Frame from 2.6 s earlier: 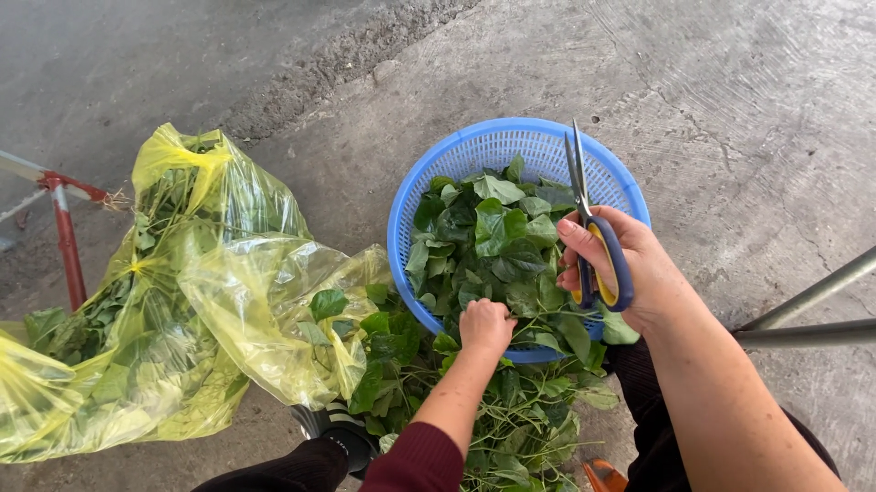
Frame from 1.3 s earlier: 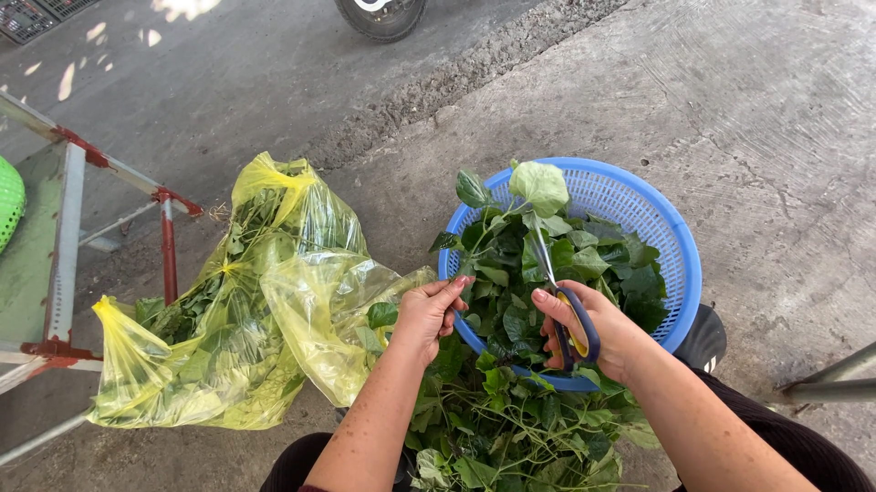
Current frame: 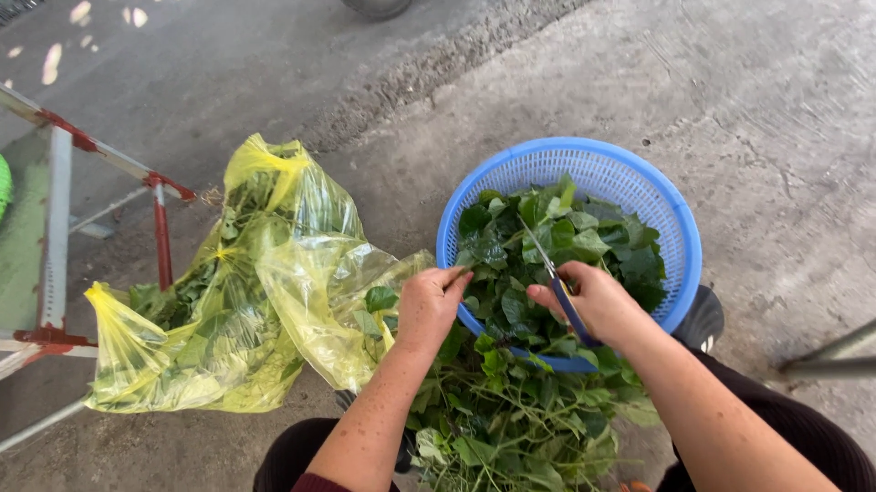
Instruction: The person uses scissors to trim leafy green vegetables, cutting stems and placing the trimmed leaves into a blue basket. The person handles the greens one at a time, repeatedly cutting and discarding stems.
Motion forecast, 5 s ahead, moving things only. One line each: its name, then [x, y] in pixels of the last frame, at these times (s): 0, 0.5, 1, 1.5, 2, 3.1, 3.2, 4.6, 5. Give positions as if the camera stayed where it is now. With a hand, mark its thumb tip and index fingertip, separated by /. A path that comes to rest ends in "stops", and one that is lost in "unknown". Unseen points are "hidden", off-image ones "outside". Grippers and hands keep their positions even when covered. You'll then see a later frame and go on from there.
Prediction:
scissors with navy and yellow handles: [556, 280] [584, 249] [599, 241] [577, 268] [556, 291] [558, 287] [557, 288] [541, 277] [512, 324]
empty yellow plastic bag: [335, 301] [335, 301] [335, 301] [335, 301] [335, 301] [335, 301] [335, 301] [367, 299] [369, 286]
vine sprig with small bright leaves: hidden hidden [525, 350] [492, 269] [495, 260] [488, 270] [493, 275] hidden hidden
short sprig with a few leaves: hidden hidden hidden hidden hidden hidden hidden [365, 245] [404, 249]
left hand: [470, 277]/[473, 275] [475, 373]/[472, 369] [553, 359]/[549, 352] [505, 293]/[502, 292] [511, 274]/[505, 274] [490, 290]/[492, 289] [497, 297]/[498, 296] [357, 262]/[354, 267] [381, 238]/[386, 244]
right hand: [521, 294]/[549, 293] [558, 262]/[570, 262] [566, 254]/[579, 251] [559, 275]/[567, 278] [535, 307]/[549, 311] [544, 300]/[552, 312] [542, 302]/[547, 313] [521, 308]/[536, 288] [504, 363]/[506, 334]

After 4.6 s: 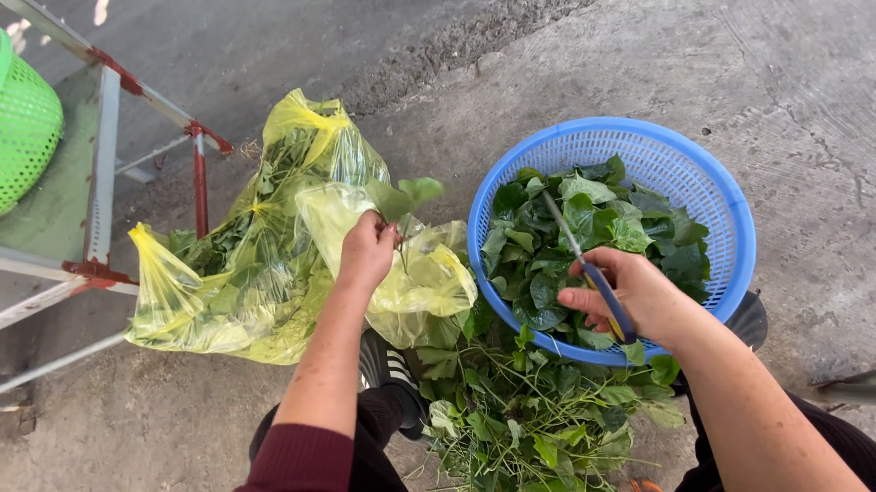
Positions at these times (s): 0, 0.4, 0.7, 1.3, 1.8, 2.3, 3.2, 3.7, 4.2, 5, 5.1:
scissors with navy and yellow handles: [583, 262] [548, 306] [569, 277] [591, 270] [579, 283] [593, 266] [577, 271] [578, 265] [590, 264] [553, 252] [586, 231]
empty yellow plastic bag: [397, 267] [399, 253] [368, 261] stops
short sprig with a few leaves: [400, 212] [439, 220] [506, 215] [534, 239] [524, 243] [529, 241] hidden hidden hidden hidden hidden
long vine sprig with large leaves: hidden hidden hidden hidden hidden hidden [450, 335] [465, 336] [485, 328] [525, 300] [565, 280]
left hand: [391, 228]/[387, 233] [417, 206]/[421, 213] [486, 206]/[485, 210] [511, 270]/[511, 256] [501, 260]/[505, 256] [510, 260]/[517, 256] [426, 325]/[428, 324] [446, 340]/[446, 343] [471, 314]/[462, 309] [561, 242]/[552, 241] [521, 202]/[526, 197]
right hand: [558, 292]/[575, 273] [536, 345]/[538, 316] [552, 292]/[555, 299] [569, 271]/[575, 282] [553, 296]/[565, 299] [569, 273]/[579, 283] [553, 289]/[565, 289] [556, 286]/[565, 284] [564, 283]/[577, 280] [529, 299]/[542, 273] [549, 281]/[558, 263]

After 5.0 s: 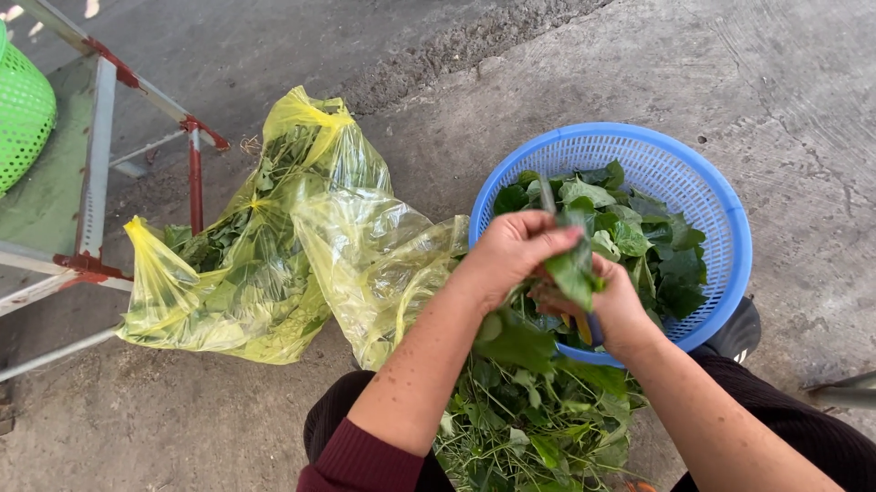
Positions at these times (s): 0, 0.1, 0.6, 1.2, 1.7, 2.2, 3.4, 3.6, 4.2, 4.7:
scissors with navy and yellow handles: [565, 253] [599, 233] [651, 248] [624, 239] [608, 249] [630, 225] [610, 242] [615, 239] [642, 222] [604, 251]
long vine sprig with large leaves: [541, 301] [577, 281] [652, 257] [523, 192] [527, 215] [502, 185] [571, 196] [572, 198] [560, 209] [508, 227]
left hand: [580, 243]/[569, 241] [541, 201]/[543, 197] [601, 271]/[600, 270] [515, 220]/[517, 216] [529, 236]/[543, 230] [502, 204]/[502, 205] [544, 226]/[548, 231] [550, 232]/[553, 233] [541, 232]/[544, 235] [515, 202]/[505, 208]
right hand: [540, 299]/[553, 274] [561, 282]/[570, 264] [638, 228]/[629, 230] [626, 242]/[608, 264] [598, 251]/[589, 271] [641, 236]/[609, 236] [630, 229]/[576, 257] [619, 235]/[589, 253] [640, 221]/[608, 241] [613, 251]/[585, 266]

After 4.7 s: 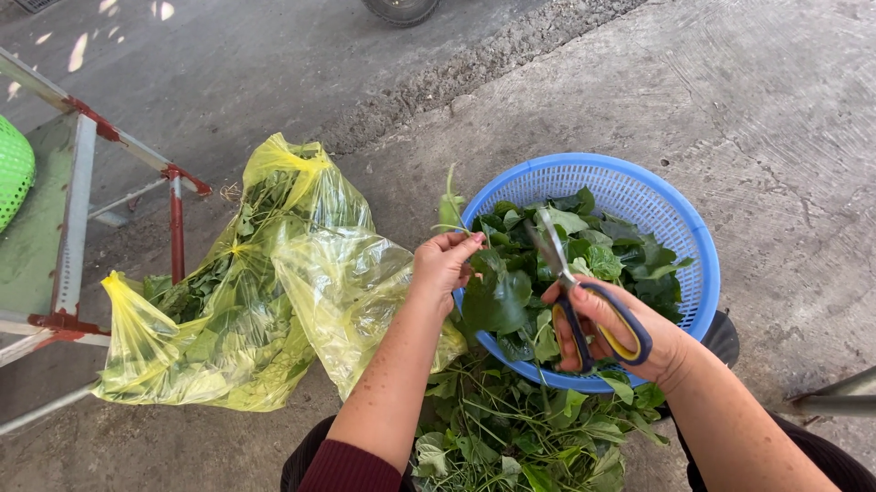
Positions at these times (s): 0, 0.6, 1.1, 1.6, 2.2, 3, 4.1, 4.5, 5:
scissors with navy and yellow handles: [565, 280] [628, 240] [592, 269] [579, 276] [568, 283] [575, 281] [564, 298] [547, 336] [553, 328]
long vine sprig with large leaves: [479, 260] [461, 292] hidden hidden hidden hidden hidden hidden hidden
thin sprig with small dark leaves: hidden hidden hidden hidden hidden hidden [478, 352] [490, 372] hidden
pile of green stems and leaves: [523, 432] [523, 432] [523, 457] [527, 456] [522, 452] [533, 450] [541, 458] stops
left hand: [483, 235]/[475, 241] [475, 281]/[466, 285] outside [461, 441]/[436, 423] outside/[533, 469] [514, 400]/[507, 411] [453, 358]/[441, 341] [470, 368]/[475, 351] [486, 435]/[488, 447]
right hand: [572, 280]/[550, 295] [622, 244]/[601, 260] [573, 275]/[581, 288] [559, 283]/[568, 294] [551, 294]/[557, 302] [557, 296]/[561, 297] [553, 317]/[553, 317] [538, 371]/[548, 360] [541, 359]/[558, 352]

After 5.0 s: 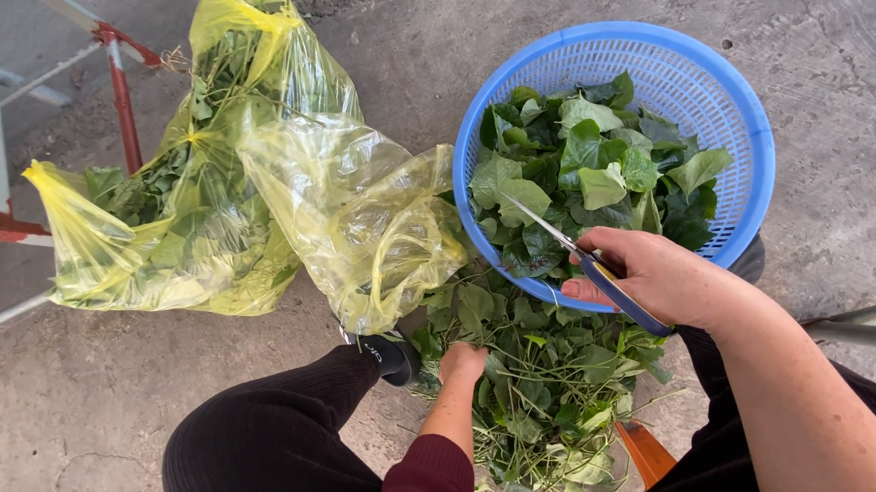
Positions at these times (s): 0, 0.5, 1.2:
scissors with navy and yellow handles: [579, 253] [578, 251] [599, 217]
sprig with a pale broad leaf: hidden [437, 224] [576, 147]
left hand: [479, 346]/[480, 356] [432, 282]/[430, 288] [513, 225]/[510, 213]
right hand: [560, 290]/[580, 281] [559, 290]/[565, 272] [570, 244]/[581, 239]

